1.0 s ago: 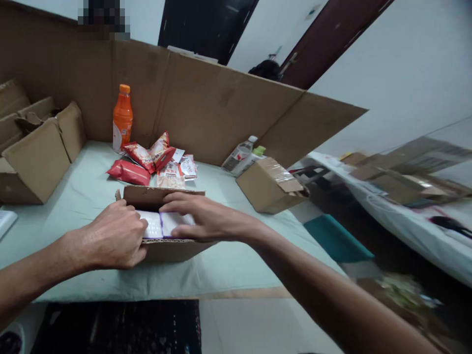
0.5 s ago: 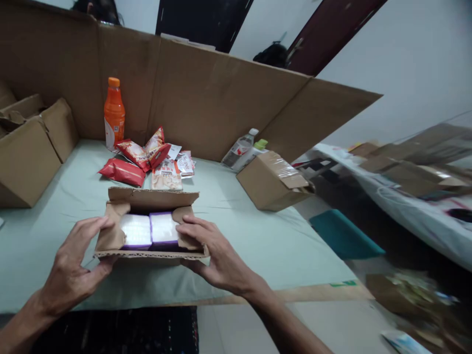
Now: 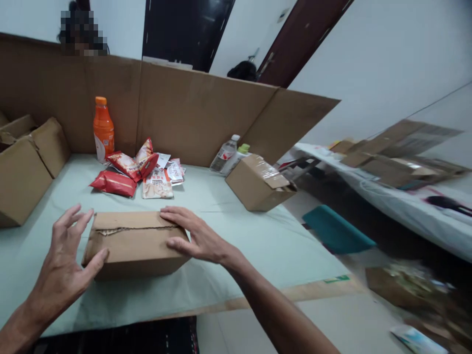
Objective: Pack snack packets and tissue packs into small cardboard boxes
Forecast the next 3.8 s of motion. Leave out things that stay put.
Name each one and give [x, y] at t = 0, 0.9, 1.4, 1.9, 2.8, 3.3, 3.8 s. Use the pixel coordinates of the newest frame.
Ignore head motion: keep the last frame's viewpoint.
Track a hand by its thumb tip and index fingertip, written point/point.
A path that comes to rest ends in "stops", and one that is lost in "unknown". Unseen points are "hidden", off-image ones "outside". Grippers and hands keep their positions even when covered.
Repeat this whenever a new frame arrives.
small cardboard box with tissue packs: [139, 242] [289, 232] [303, 224] stops
empty open cardboard box: [18, 179] [18, 179] [18, 179] [1, 193] hidden hidden [125, 244]
red and white snack packet: [146, 157] [146, 157] [146, 157] [146, 157] [144, 159] [189, 216] [203, 232]
left hand: [101, 242]/[96, 211] [133, 255]/[138, 238] [81, 225]/[78, 206] outside unknown
right hand: [168, 242]/[159, 208] [312, 244]/[320, 233] unknown

